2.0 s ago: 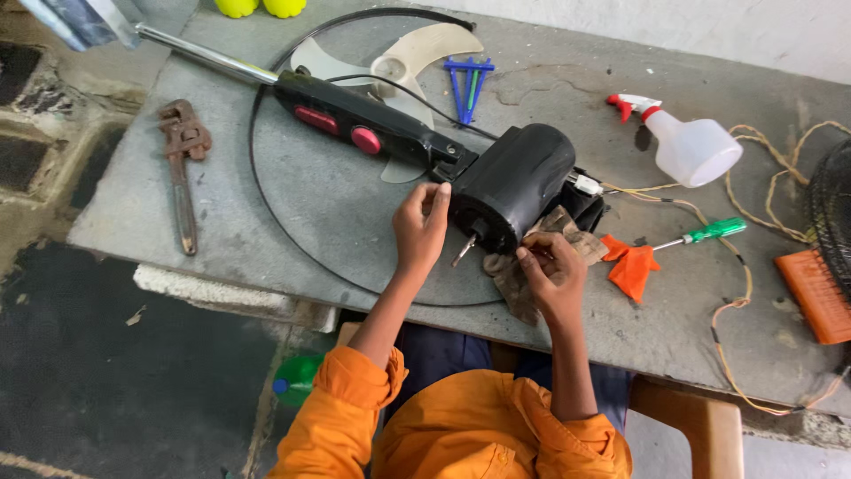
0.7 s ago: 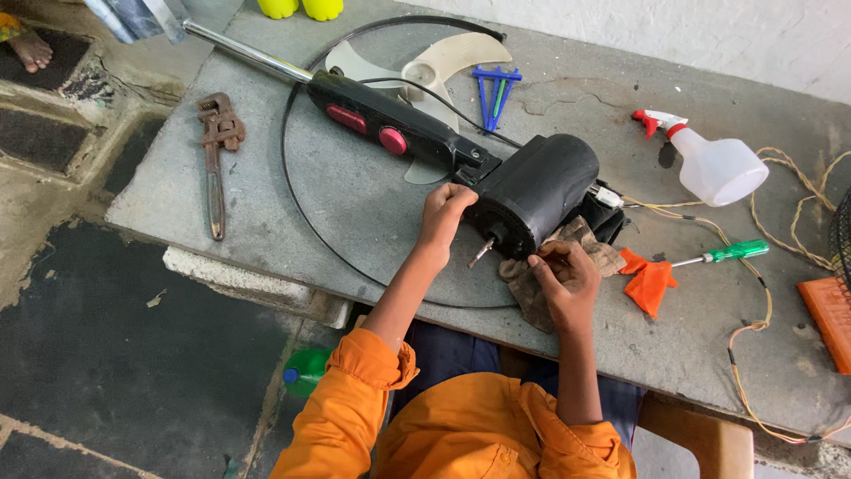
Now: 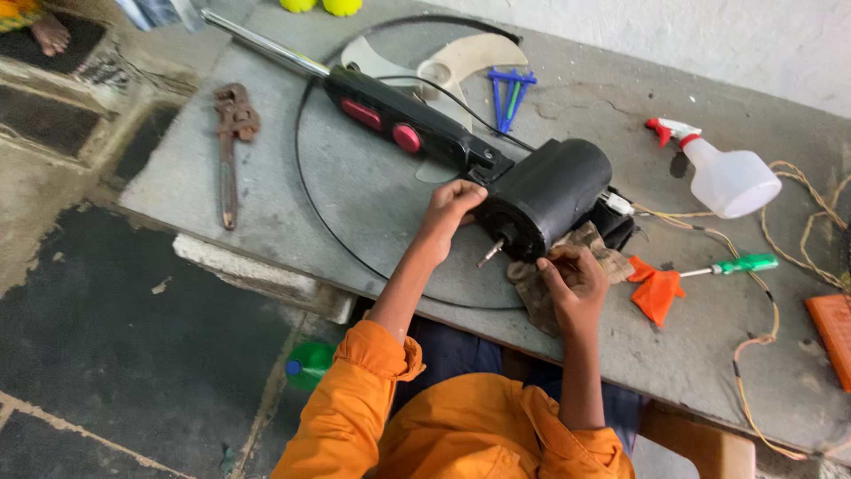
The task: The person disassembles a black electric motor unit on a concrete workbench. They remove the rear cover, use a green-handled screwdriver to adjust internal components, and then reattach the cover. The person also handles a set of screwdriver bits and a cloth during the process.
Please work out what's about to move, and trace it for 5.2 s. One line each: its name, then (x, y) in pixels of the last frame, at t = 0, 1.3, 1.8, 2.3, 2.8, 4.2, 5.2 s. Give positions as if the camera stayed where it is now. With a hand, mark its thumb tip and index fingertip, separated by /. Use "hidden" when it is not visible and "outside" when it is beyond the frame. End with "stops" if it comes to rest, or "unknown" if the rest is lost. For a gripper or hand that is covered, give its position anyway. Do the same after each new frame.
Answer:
black fan motor with pole: (532, 190) (535, 189) (534, 191) (539, 194) (540, 191) (526, 185) (557, 195)
left hand: (482, 192)/(482, 197) (488, 204)/(486, 197) (466, 215)/(477, 184) (476, 201)/(494, 183) (481, 221)/(492, 185) (474, 177)/(487, 190) (539, 237)/(534, 219)
right hand: (541, 260)/(552, 257) (545, 257)/(559, 254) (542, 259)/(556, 256) (542, 260)/(557, 258) (539, 259)/(556, 254) (505, 242)/(557, 242) (581, 249)/(626, 239)

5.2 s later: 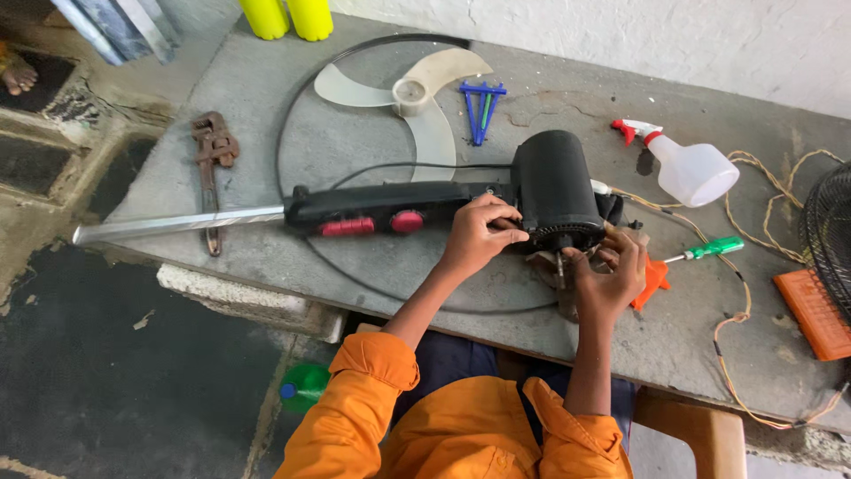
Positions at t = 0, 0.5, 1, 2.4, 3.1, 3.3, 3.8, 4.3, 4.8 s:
black fan motor with pole: (539, 194) (542, 195) (541, 193) (551, 183) (554, 182) (553, 179) (553, 173) (558, 173) (546, 192)
left hand: (524, 235)/(518, 219) (529, 242)/(521, 227) (521, 223)/(524, 217) (520, 227)/(551, 180) (516, 223)/(550, 181) (516, 222)/(547, 181) (515, 221)/(542, 183) (522, 220)/(542, 182) (525, 198)/(527, 188)
right hand: (565, 245)/(605, 232) (568, 247)/(608, 236) (554, 248)/(597, 220) (528, 238)/(534, 222) (534, 239)/(532, 220) (538, 252)/(534, 221) (534, 240)/(532, 211) (530, 233)/(528, 216) (610, 316)/(618, 313)

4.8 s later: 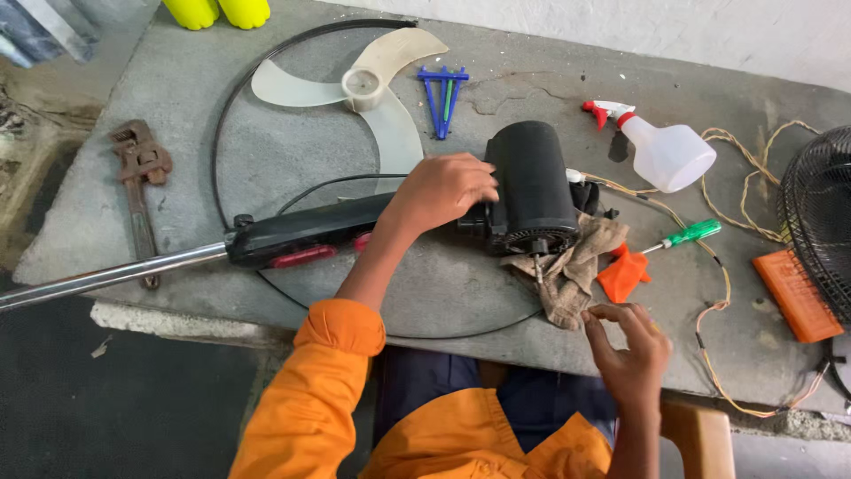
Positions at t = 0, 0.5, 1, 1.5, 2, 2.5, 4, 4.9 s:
green-handled screwdriver: (685, 237) (679, 239) (771, 227) (603, 297) (587, 304) (557, 321) (625, 308) (775, 315)
metal screwdriver bit: (650, 249) (656, 247) (718, 203) (552, 260) (544, 264) (529, 269) (585, 285) hidden
left hand: (494, 197)/(495, 186) (486, 194)/(470, 197) (485, 193)/(471, 197) (490, 212)/(504, 194) (486, 208)/(501, 195) (488, 210)/(498, 200) (576, 287)/(547, 277) (565, 252)/(551, 253)
right hand: (589, 317)/(597, 313) (692, 252)/(679, 223) (774, 250)/(781, 232) (599, 315)/(612, 296) (581, 319)/(597, 305) (563, 332)/(565, 321) (610, 314)/(612, 294) (771, 339)/(768, 336)

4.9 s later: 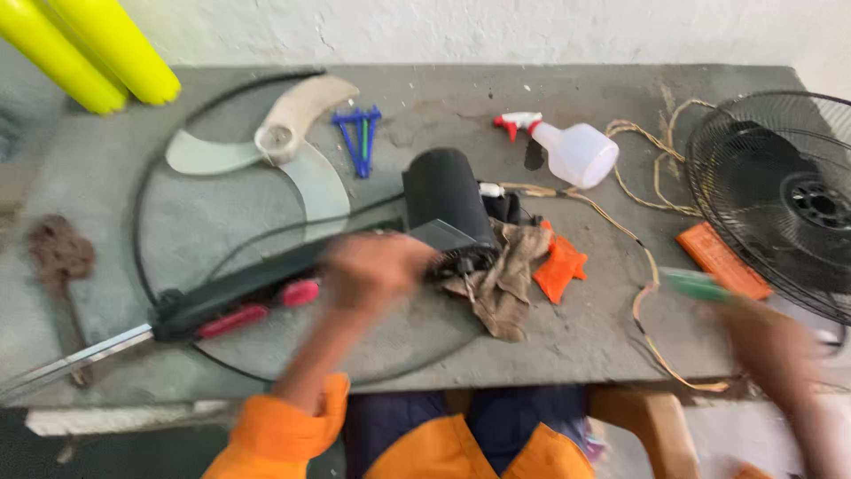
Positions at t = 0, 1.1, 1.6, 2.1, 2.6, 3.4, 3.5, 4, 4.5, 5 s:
green-handled screwdriver: (691, 285) (561, 264) stops
white spray bottle with red trigger: (574, 152) (578, 76) (550, 91) stops
orange screwdriver bit case: (722, 259) (722, 259) (722, 259) (722, 259) (700, 229) (664, 245) (651, 236) (622, 217) (650, 204) (603, 214)
metal screwdriver bit: hidden (511, 327) (509, 319) (512, 303) (515, 289) (566, 282) (578, 257) hidden hidden hidden
left hand: (469, 271)/(456, 275) (498, 335)/(484, 326) (491, 326)/(483, 320) (506, 324)/(536, 304) (498, 337)/(512, 314) (543, 303)/(567, 290) (561, 274)/(579, 267) (590, 207)/(608, 220) (609, 189)/(628, 201) (559, 209)/(542, 188)
right hand: (696, 306)/(694, 304) (543, 98)/(600, 74) (548, 151)/(598, 107) (684, 278)/(701, 263) (674, 261)/(713, 238) (655, 270)/(684, 253) (645, 268)/(664, 248) (620, 246)/(642, 226) (678, 219)/(674, 216) (637, 240)/(654, 225)

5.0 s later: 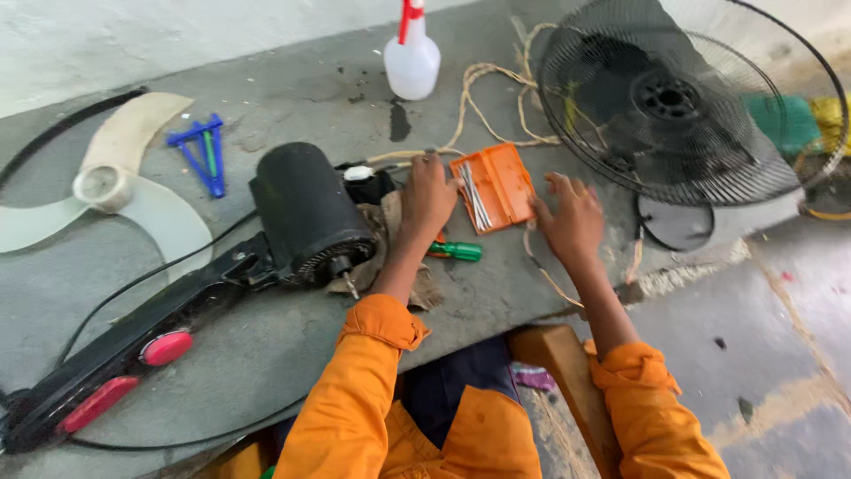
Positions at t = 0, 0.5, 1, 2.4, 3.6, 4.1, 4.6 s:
metal screwdriver bit: hidden hidden (475, 184) (511, 156) (513, 156) (504, 158) (502, 158)
left hand: (460, 181)/(439, 164) (456, 191)/(451, 173) (463, 200)/(445, 174) (440, 179)/(432, 161) (472, 218)/(472, 215) (455, 178)/(454, 175) (456, 182)/(453, 177)
right hand: (537, 198)/(550, 179) (466, 213)/(486, 205) (490, 199)/(499, 204) (511, 173)/(507, 175) (513, 166)/(505, 177) (506, 170)/(501, 180) (504, 171)/(501, 183)

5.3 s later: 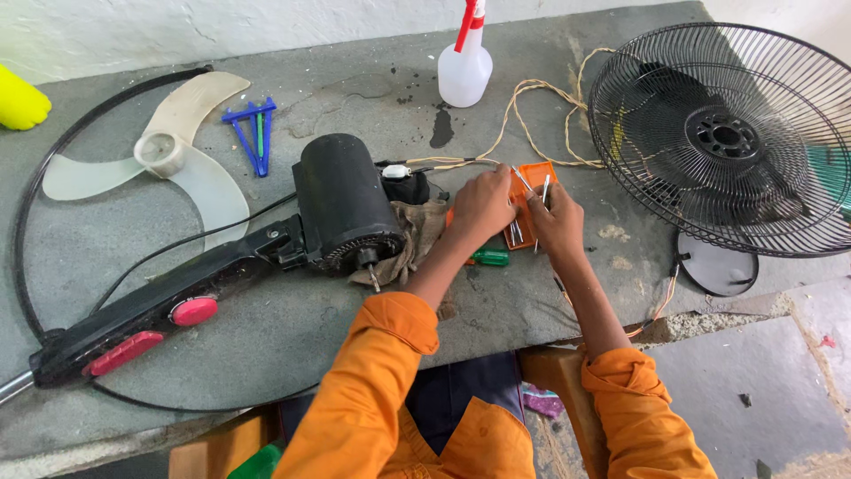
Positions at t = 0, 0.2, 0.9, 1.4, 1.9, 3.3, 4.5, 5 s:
green-handled screwdriver: (489, 257) (489, 257) (489, 257) (446, 191) (366, 257) (344, 285) (372, 288) (379, 293)
metal screwdriver bit: (525, 184) (535, 203) (481, 205) (564, 212) (470, 278) (477, 281) (440, 292) (439, 294)
left hand: (514, 205)/(503, 185) (512, 206)/(503, 181) (493, 215)/(492, 202) (447, 198)/(443, 192) (355, 250)/(356, 236) (345, 293)/(322, 274) (371, 301)/(354, 281) (382, 302)/(365, 283)
right hand: (530, 195)/(538, 201) (522, 203)/(537, 190) (504, 231)/(501, 197) (564, 213)/(564, 213) (475, 284)/(468, 267) (483, 280)/(475, 284) (433, 291)/(434, 283) (433, 286)/(448, 255)

